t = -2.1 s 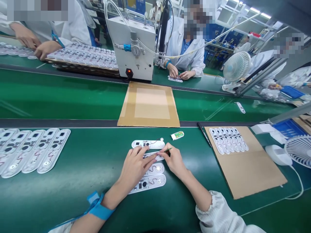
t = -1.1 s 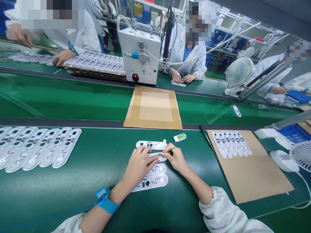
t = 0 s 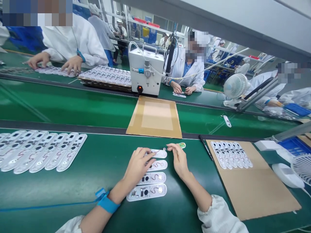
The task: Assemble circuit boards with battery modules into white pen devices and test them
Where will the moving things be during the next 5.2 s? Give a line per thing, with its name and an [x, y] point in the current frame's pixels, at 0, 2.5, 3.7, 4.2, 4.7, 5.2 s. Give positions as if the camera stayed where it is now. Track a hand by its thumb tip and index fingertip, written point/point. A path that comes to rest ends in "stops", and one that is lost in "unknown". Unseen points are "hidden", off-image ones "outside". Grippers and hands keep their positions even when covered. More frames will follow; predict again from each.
left hand: [155, 159]/[157, 154] [154, 161]/[151, 161] [152, 153]/[155, 154] [157, 150]/[157, 152] stops
right hand: [173, 148]/[167, 145] [156, 156]/[158, 159] [158, 152]/[158, 152] [159, 150]/[159, 151] [168, 140]/[165, 136] [167, 140]/[161, 144]

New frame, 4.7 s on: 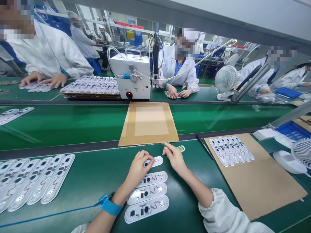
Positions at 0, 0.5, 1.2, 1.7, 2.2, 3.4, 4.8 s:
white oval housing with circuit board: [152, 162] [153, 161] [152, 162] [153, 167] [155, 173] [152, 163] [152, 163]
right hand: [164, 147]/[161, 143] [163, 148]/[158, 151] [157, 154]/[157, 155] unknown

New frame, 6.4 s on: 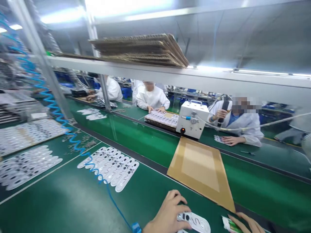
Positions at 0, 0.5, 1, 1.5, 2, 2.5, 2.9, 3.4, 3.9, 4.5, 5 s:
green and white battery module: hidden hidden [224, 193] [217, 189] [208, 192] hidden hidden hidden [195, 200] [198, 203] [221, 186]
white oval housing with circuit board: [190, 221] [198, 194] [199, 182] [200, 180] [198, 179] [199, 184] [199, 184] [193, 201] [137, 180] [135, 177] [135, 177]
white oval housing with circuit board: outside outside outside outside outside outside outside outside outside outside [193, 185]
left hand: outside/[193, 214] [214, 213]/[209, 192] [204, 191]/[197, 168] [207, 189]/[197, 167] [202, 179]/[192, 163] [210, 186]/[200, 166] [210, 186]/[198, 165] [197, 199]/[198, 184] [142, 177]/[145, 170] outside [188, 171]/[186, 176]

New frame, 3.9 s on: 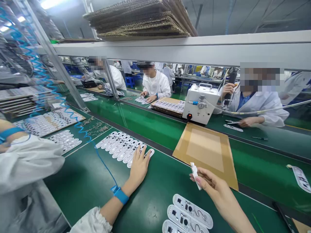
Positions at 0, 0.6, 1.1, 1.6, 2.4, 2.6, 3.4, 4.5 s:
green and white battery module: [196, 175] [199, 178] [223, 164] [207, 167] hidden hidden [210, 168] [217, 169]
white oval housing with circuit board: [192, 210] [190, 211] [199, 162] [195, 161] [195, 161] [194, 161] [159, 161] [150, 159]
white oval housing with circuit board: [188, 223] [188, 223] [188, 223] [188, 223] [188, 223] [188, 223] [188, 223] [199, 168]
left hand: [149, 156]/[151, 151] [189, 228]/[181, 207] [190, 151]/[188, 155] [189, 151]/[185, 155] [198, 166]/[186, 134] [197, 165]/[186, 134] [158, 164]/[164, 157] [195, 167]/[192, 165]
right hand: [196, 174]/[192, 169] [201, 178]/[195, 172] [225, 170]/[220, 158] [212, 172]/[203, 158] [194, 172]/[183, 168] [191, 171]/[182, 169] [208, 167]/[203, 160] [214, 174]/[213, 164]

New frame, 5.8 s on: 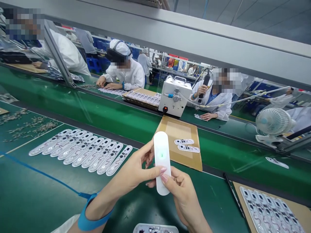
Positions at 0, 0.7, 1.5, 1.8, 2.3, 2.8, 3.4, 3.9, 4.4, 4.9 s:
green and white battery module: hidden hidden [164, 183] [176, 169] [181, 172] [167, 180] hidden hidden [183, 160] [196, 159]
white oval housing with circuit board: [162, 163] [144, 194] [126, 162] stops
white oval housing with circuit board: [155, 229] [155, 229] [155, 229] [155, 229] [155, 182] [146, 180] [151, 175] [150, 176] [145, 160] [149, 175]
left hand: [166, 166]/[163, 141] [145, 180]/[160, 161] [134, 162]/[137, 154] [155, 223]/[154, 200] [156, 188]/[153, 180] [156, 181]/[150, 176] [152, 173]/[146, 146] [151, 174]/[146, 149] [145, 167]/[147, 155] [152, 179]/[150, 169]
right hand: [162, 173]/[152, 168] [154, 214]/[138, 205] [162, 185]/[159, 185] [178, 173]/[172, 165] [180, 178]/[175, 166] [167, 191]/[163, 172] [150, 189]/[140, 186] [149, 191]/[140, 186] [180, 165]/[178, 154] [194, 164]/[190, 152]

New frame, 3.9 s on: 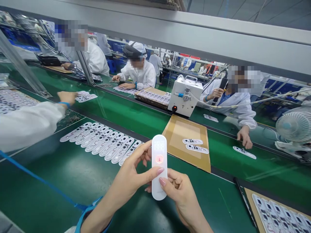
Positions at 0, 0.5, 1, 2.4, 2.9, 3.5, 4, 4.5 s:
green and white battery module: hidden [191, 156] [204, 157] hidden hidden [215, 155] [201, 156] hidden
white oval housing with circuit board: [159, 168] [154, 154] [157, 169] [142, 157] stops
white oval housing with circuit board: [197, 149] [197, 149] [197, 149] [193, 163] [193, 159] [193, 152] [190, 150] [190, 150]
white oval housing with circuit board: [192, 142] [192, 142] [192, 142] [193, 156] hidden hidden hidden hidden
left hand: [160, 165]/[157, 142] [154, 160]/[156, 149] [160, 173]/[158, 163] [188, 169]/[189, 158] unknown
right hand: [159, 178]/[150, 174] [188, 161]/[187, 151] [202, 161]/[199, 150] unknown

